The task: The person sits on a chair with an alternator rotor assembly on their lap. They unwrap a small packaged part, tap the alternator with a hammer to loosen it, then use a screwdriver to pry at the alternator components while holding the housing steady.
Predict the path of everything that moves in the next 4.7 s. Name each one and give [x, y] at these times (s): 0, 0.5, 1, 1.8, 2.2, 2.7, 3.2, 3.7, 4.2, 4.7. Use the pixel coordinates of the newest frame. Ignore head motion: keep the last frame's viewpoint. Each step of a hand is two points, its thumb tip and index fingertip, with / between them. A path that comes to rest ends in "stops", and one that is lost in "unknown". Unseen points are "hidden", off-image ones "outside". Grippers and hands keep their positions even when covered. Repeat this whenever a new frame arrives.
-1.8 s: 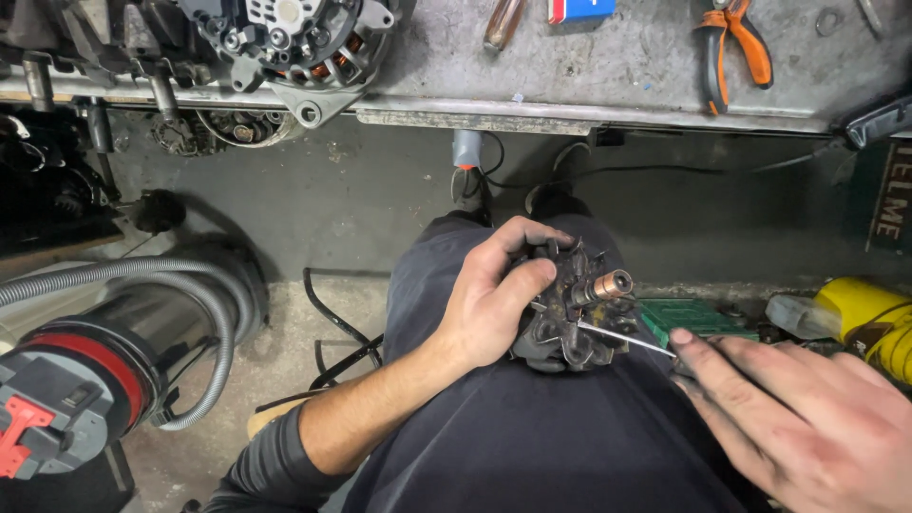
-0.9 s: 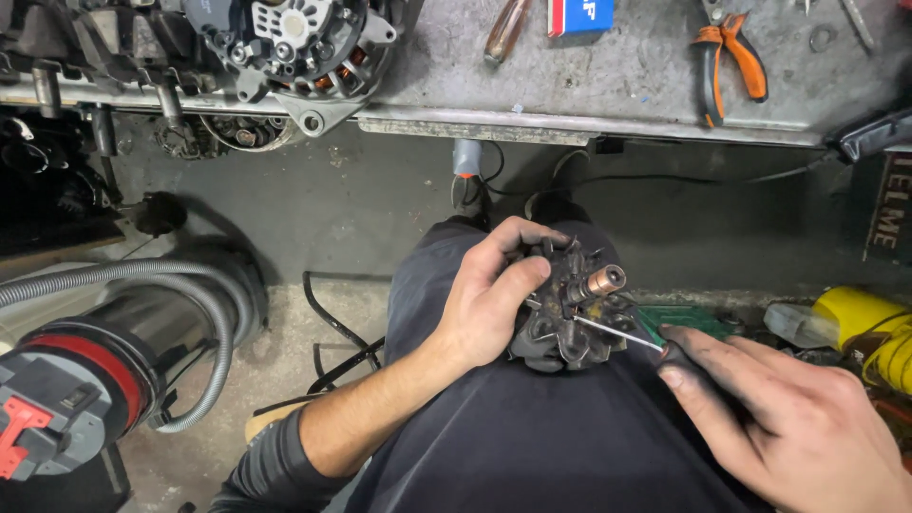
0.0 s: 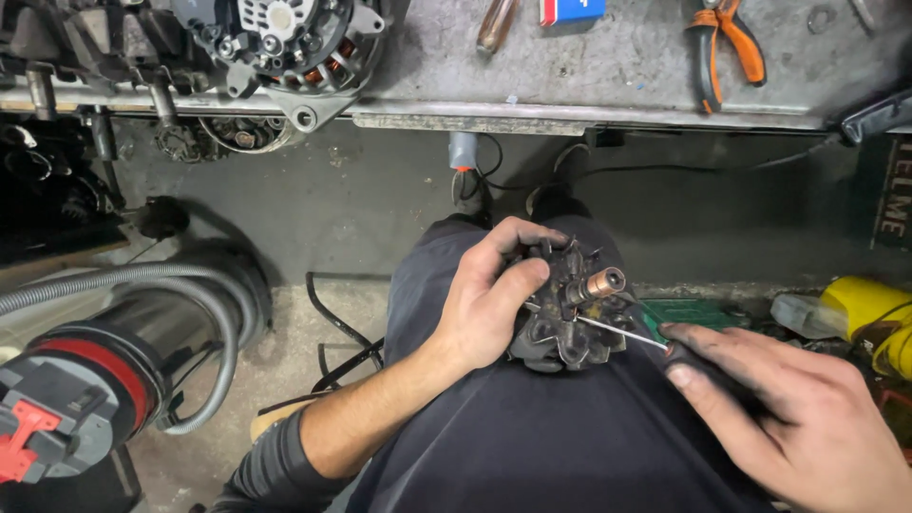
black-handled screwdriver: [670, 349] [672, 351] [669, 347] [667, 347] [668, 346] [666, 352] [644, 340] [642, 335] [654, 338] [656, 351]
right hand: [684, 380]/[687, 335] [686, 382]/[684, 337] [677, 379]/[677, 334] [680, 378]/[680, 327] [680, 384]/[679, 324] [673, 371]/[681, 330] [644, 358]/[660, 331] [652, 362]/[650, 327] [689, 335]/[666, 318] [678, 376]/[676, 338]

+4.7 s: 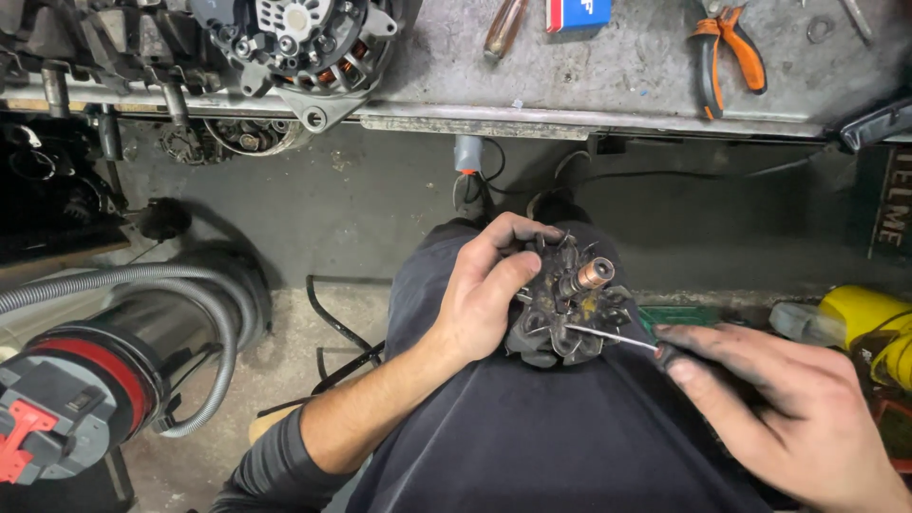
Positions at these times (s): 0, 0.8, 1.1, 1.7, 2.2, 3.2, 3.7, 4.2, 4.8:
dark alternator rotor with copper slip rings: [563, 301] [567, 301] [566, 299] [569, 301] [559, 312] [571, 300] [571, 303] [569, 310] [562, 321]
black-handled screwdriver: [660, 349] [666, 349] [665, 351] [677, 353] [657, 329] [627, 340] [662, 358] [687, 347] [642, 361]
left hand: [531, 263]/[554, 242] [539, 263]/[556, 242] [539, 262]/[554, 242] [544, 263]/[563, 244] [542, 261]/[562, 256] [554, 253]/[560, 242] [558, 262]/[567, 247] [551, 270]/[574, 250] [556, 285]/[590, 265]
right hand: [682, 374]/[680, 336] [681, 375]/[691, 335] [689, 386]/[685, 325] [692, 385]/[691, 326] [680, 364]/[665, 314] [691, 400]/[668, 341] [696, 412]/[687, 337] [728, 382]/[703, 312] [726, 424]/[657, 350]

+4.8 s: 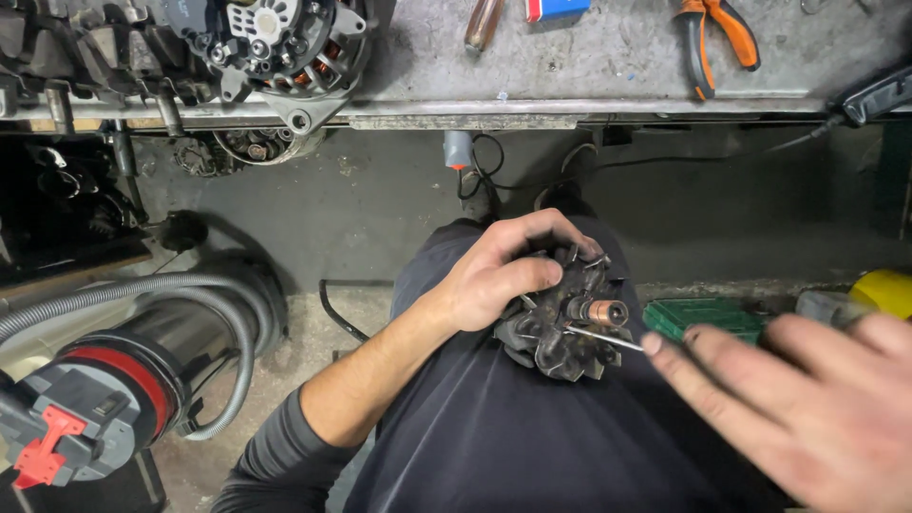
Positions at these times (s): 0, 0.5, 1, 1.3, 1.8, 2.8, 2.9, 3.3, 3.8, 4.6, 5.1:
black-handled screwdriver: [643, 349] [654, 336] [654, 326] [644, 351] [642, 347] [692, 367] [685, 369] [680, 343] [674, 353] [663, 320] [660, 332]
left hand: [554, 277]/[588, 256] [551, 276]/[585, 254] [550, 273]/[580, 249] [548, 286]/[578, 257] [548, 296]/[573, 261] [547, 271]/[558, 244] [549, 267]/[559, 241] [552, 269]/[563, 243] [552, 262]/[559, 243] [550, 263]/[566, 245] [564, 272]/[588, 253]
right hand: [732, 411]/[656, 338] [677, 375]/[655, 315] [668, 347]/[650, 314] [651, 370]/[651, 355] [648, 360]/[622, 337] [719, 400]/[706, 344] [708, 403]/[687, 340] [710, 370]/[690, 326] [698, 388]/[682, 335] [704, 343]/[672, 308] [669, 350]/[647, 324]

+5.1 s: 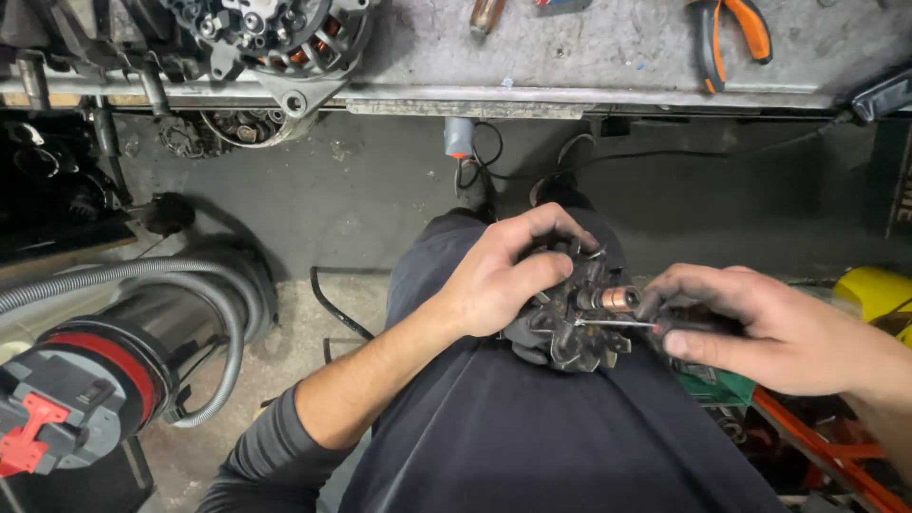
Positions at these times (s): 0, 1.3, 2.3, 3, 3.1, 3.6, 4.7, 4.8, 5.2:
dark alternator rotor with copper slip rings: [569, 308] [574, 321] [567, 314] [571, 334] [572, 335] [571, 324] [558, 289] stops
black-handled screwdriver: [657, 326] [652, 349] [645, 353] [640, 361] [641, 362] [641, 345] [644, 338] [641, 342] [640, 345]
left hand: [561, 267]/[585, 247] [577, 286]/[601, 260] [565, 279]/[589, 262] [562, 304]/[592, 270] [565, 308]/[591, 270] [558, 299]/[578, 264] [542, 253]/[543, 233] stops
right hand: [665, 344]/[643, 318] [655, 370]/[650, 336] [644, 375]/[662, 360] [646, 357]/[639, 344] [653, 350]/[631, 337] [650, 341]/[613, 315] [650, 348]/[650, 332] stops

